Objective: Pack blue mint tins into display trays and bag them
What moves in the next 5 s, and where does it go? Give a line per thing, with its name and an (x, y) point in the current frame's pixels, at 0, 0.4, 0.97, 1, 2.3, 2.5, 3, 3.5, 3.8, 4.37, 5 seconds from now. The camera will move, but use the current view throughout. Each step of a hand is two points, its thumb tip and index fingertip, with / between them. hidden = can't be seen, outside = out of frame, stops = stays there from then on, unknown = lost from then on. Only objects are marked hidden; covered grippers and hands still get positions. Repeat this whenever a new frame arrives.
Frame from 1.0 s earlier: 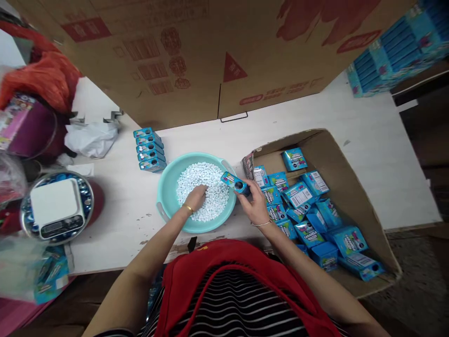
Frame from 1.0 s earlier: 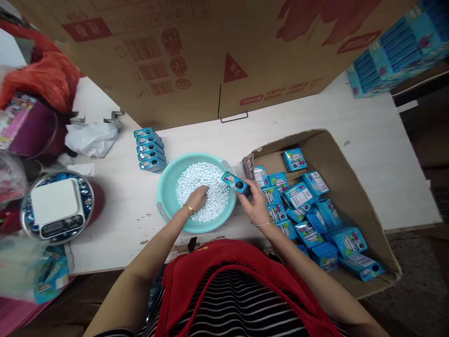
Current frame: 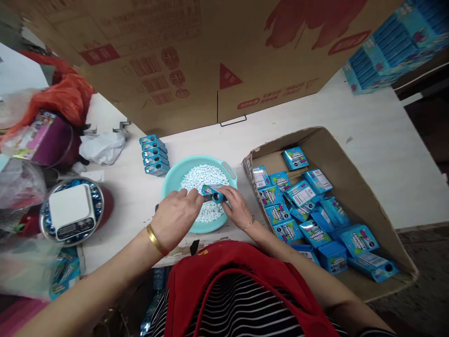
blue mint box: (214, 194) (232, 183) (237, 184) (236, 185) (232, 183) (235, 183) (216, 193) (210, 204) (197, 196) (150, 188) (155, 174)
blue mint box: (295, 158) (295, 158) (295, 158) (295, 158) (295, 158) (295, 158) (295, 158) (295, 158) (295, 158) (286, 156) (265, 178)
small metal scoop: (204, 198) (198, 184) (209, 199) (208, 200) (214, 194) (216, 196) (205, 198) (205, 196) (187, 194) (148, 183) (191, 184)
left hand: (192, 204)/(195, 205) (192, 189)/(196, 188) (202, 206)/(206, 200) (201, 206)/(204, 200) (206, 204)/(211, 200) (209, 203)/(212, 198) (191, 206)/(198, 198) (192, 214)/(196, 197) (180, 203)/(183, 195) (149, 188)/(147, 185) (184, 191)/(186, 185)
right hand: (225, 201)/(216, 190) (240, 193)/(235, 181) (243, 195)/(241, 183) (242, 196)/(240, 183) (239, 193)/(237, 181) (241, 193)/(240, 181) (226, 201)/(218, 190) (215, 208)/(208, 195) (231, 186)/(232, 172) (278, 163)/(297, 153) (285, 174)/(260, 179)

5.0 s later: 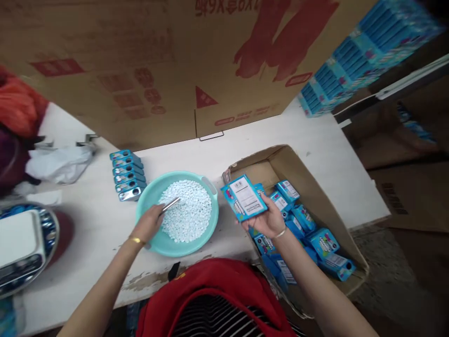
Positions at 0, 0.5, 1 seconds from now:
blue mint box: (244, 198) (234, 221) (220, 213)
small metal scoop: (170, 204) (180, 213) (191, 223)
left hand: (163, 212)/(166, 205) (180, 222)/(188, 215) (182, 233)/(186, 223)
right hand: (261, 193)/(240, 198) (244, 224)/(239, 209) (230, 212)/(231, 209)

